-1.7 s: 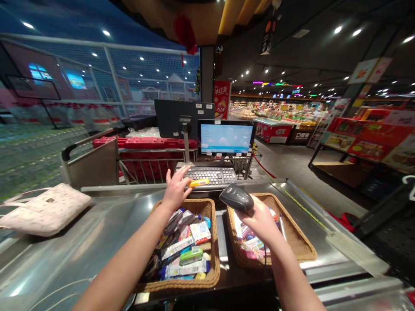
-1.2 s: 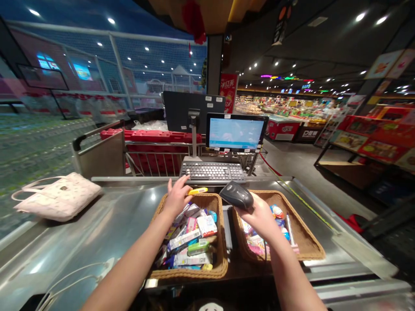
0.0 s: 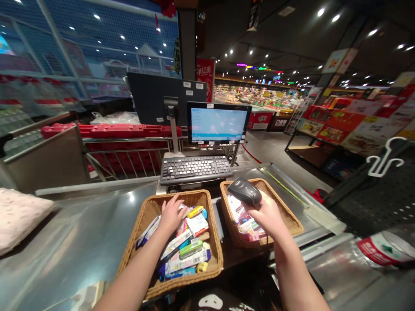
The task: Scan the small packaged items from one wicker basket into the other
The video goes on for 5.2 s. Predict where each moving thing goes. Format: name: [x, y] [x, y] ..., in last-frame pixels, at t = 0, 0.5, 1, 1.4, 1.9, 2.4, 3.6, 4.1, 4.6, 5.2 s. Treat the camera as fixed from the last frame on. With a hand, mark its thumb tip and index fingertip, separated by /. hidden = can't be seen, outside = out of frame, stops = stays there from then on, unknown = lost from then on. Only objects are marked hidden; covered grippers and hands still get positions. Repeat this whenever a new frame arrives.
black handheld barcode scanner: [245, 192] [293, 191] [302, 188] [304, 188] [302, 188] [299, 188] [267, 184] [257, 189] [241, 194] [222, 206]
blue packet with red end: [249, 213] [249, 213] [249, 213] [252, 209] [257, 204] [261, 199] [232, 157] [221, 156] [204, 171] [191, 215]
left hand: [184, 207]/[185, 203] [190, 206]/[190, 201] [251, 209]/[248, 197] [267, 215]/[264, 207] [267, 207]/[265, 208] [256, 197]/[257, 196] [225, 160]/[224, 158] [211, 160]/[212, 158] [192, 177]/[194, 172] [177, 219]/[182, 215]
right hand: [246, 203]/[245, 199] [290, 203]/[288, 199] [300, 198]/[297, 193] [303, 197]/[300, 193] [302, 197]/[299, 192] [300, 198]/[296, 193] [270, 195]/[265, 185] [259, 201]/[254, 190] [244, 207]/[241, 198] [226, 218]/[222, 211]

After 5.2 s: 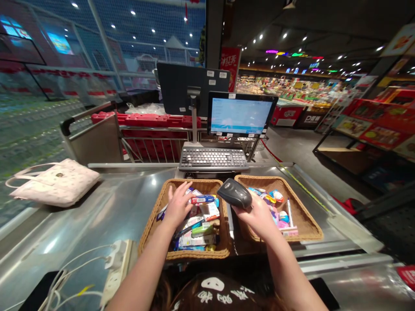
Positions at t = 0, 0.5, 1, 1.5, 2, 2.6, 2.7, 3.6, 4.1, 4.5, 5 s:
black handheld barcode scanner: [235, 194] [242, 195] [311, 196] [335, 198] [329, 194] [293, 181] [285, 181] [249, 192] [245, 198] [243, 199] [235, 200]
blue packet with red end: [204, 200] [199, 217] stops
long pale pink box: [290, 227] [290, 227] [290, 227] [290, 227] [290, 223] [260, 175] [254, 175] [223, 175] [218, 176] [211, 181] [201, 192]
left hand: [191, 201]/[196, 199] [195, 221]/[197, 209] [227, 199]/[225, 195] [277, 231]/[272, 225] [275, 218]/[272, 219] [245, 178]/[240, 187] [240, 177]/[237, 185] [212, 177]/[211, 186] [208, 178]/[206, 188] [202, 183]/[200, 192] [193, 193]/[194, 198]
right hand: [237, 206]/[234, 199] [243, 207]/[241, 202] [306, 205]/[306, 201] [331, 208]/[328, 202] [326, 204]/[323, 198] [290, 192]/[289, 186] [284, 193]/[283, 185] [256, 206]/[248, 191] [252, 211]/[243, 196] [250, 213]/[241, 200] [242, 213]/[236, 206]

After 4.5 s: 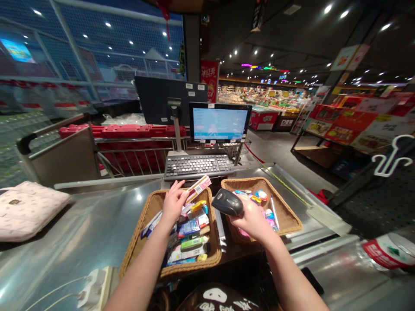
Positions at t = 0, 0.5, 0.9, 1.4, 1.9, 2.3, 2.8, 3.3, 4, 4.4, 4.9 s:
black handheld barcode scanner: [228, 203] [221, 205] [216, 206] [232, 201] [288, 196] [300, 195] [304, 195] [296, 193] [271, 184] [242, 186] [231, 191]
long pale pink box: [197, 188] [188, 202] [181, 213] stops
small bright pink packet: hidden hidden hidden hidden [270, 223] [270, 223] [270, 223] [259, 208] [236, 184] [219, 180] [205, 181]
left hand: [188, 192]/[187, 201] [179, 204]/[182, 208] [174, 212]/[177, 215] [175, 212]/[175, 209] [240, 213]/[243, 203] [263, 220]/[279, 216] [267, 220]/[270, 221] [254, 206]/[255, 206] [231, 185]/[232, 183] [213, 182]/[215, 180] [198, 184]/[202, 182]
right hand: [235, 216]/[226, 204] [228, 217]/[221, 210] [223, 217]/[216, 211] [237, 215]/[231, 206] [287, 207]/[287, 204] [299, 206]/[297, 201] [304, 205]/[301, 200] [296, 203]/[293, 199] [273, 195]/[269, 183] [251, 197]/[242, 184] [238, 202]/[229, 191]

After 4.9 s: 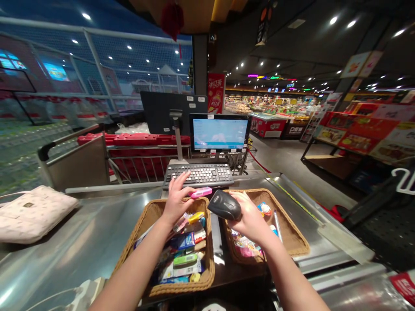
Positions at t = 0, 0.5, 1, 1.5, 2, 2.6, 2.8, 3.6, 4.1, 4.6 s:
black handheld barcode scanner: [225, 206] [219, 210] [207, 219] [202, 224] [229, 219] [280, 209] [285, 208] [292, 206] stops
small bright pink packet: [201, 193] [191, 200] [180, 217] [184, 229] [196, 226] stops
long turquoise box: hidden hidden hidden hidden hidden hidden hidden hidden [267, 234] [252, 208]
left hand: [193, 196]/[197, 193] [183, 203]/[187, 201] [174, 219]/[175, 219] [179, 233]/[180, 229] [182, 219]/[183, 219] [257, 228]/[265, 227] [263, 235]/[272, 236] [261, 242]/[267, 236] [254, 238]/[263, 237] [247, 204]/[245, 206]
right hand: [232, 218]/[222, 206] [227, 223]/[216, 207] [214, 231]/[205, 219] [208, 236]/[198, 222] [236, 233]/[228, 213] [281, 222]/[278, 205] [286, 221]/[285, 204] [292, 218]/[291, 203] stops

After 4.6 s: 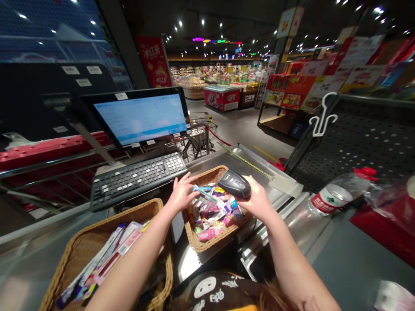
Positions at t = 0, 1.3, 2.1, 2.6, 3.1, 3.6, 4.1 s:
black handheld barcode scanner: [235, 184] [186, 203] [174, 211] [140, 236] [118, 263] [110, 276] [164, 223]
long turquoise box: [206, 194] [145, 194] [126, 210] [88, 261] [83, 297] outside outside
left hand: [198, 193]/[198, 194] [136, 194]/[141, 203] [118, 210]/[125, 219] [75, 260]/[91, 258] [67, 297]/[84, 286] outside/[78, 310] [132, 245]/[134, 238]
right hand: [235, 197]/[233, 180] [196, 214]/[185, 202] [186, 222]/[172, 212] [154, 246]/[139, 239] [132, 274]/[119, 270] [127, 283]/[111, 282] [173, 236]/[159, 219]

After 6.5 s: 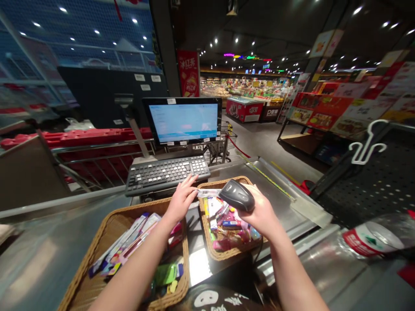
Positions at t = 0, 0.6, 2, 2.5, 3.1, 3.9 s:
black handheld barcode scanner: [237, 196] [214, 209] [175, 226] [157, 237] [171, 227] [253, 197]
slim white and purple packet: [210, 194] [187, 195] [115, 237] [98, 270] [107, 260] [107, 260]
left hand: [197, 191]/[200, 194] [169, 195]/[176, 196] [99, 243]/[112, 239] [85, 290]/[87, 301] [104, 281]/[110, 271] [219, 209]/[220, 207]
right hand: [240, 209]/[236, 190] [222, 225]/[213, 211] [185, 238]/[172, 229] [166, 248]/[152, 237] [181, 240]/[166, 226] [255, 211]/[252, 193]

